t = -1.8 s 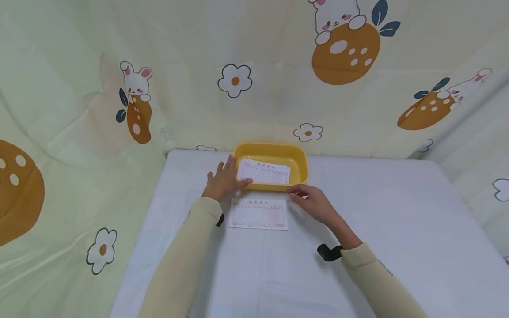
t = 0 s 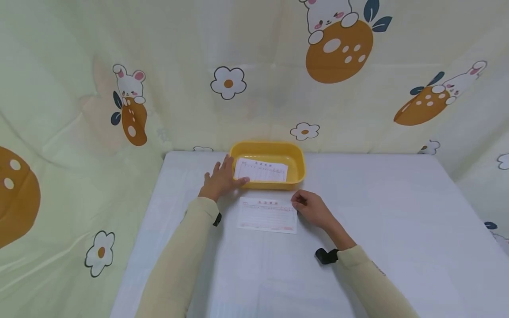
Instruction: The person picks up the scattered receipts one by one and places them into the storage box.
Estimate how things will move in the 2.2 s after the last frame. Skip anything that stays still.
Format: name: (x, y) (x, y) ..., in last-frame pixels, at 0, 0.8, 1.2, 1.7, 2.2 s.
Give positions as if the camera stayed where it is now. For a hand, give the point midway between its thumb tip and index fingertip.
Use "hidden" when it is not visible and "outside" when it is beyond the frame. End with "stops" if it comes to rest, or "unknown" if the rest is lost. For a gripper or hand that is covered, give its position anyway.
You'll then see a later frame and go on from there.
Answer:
white paper receipt with red print: (267, 216) (290, 200) (292, 169) (288, 143) (270, 160)
right hand: (300, 201) (326, 186) (329, 157) (325, 132) (302, 148)

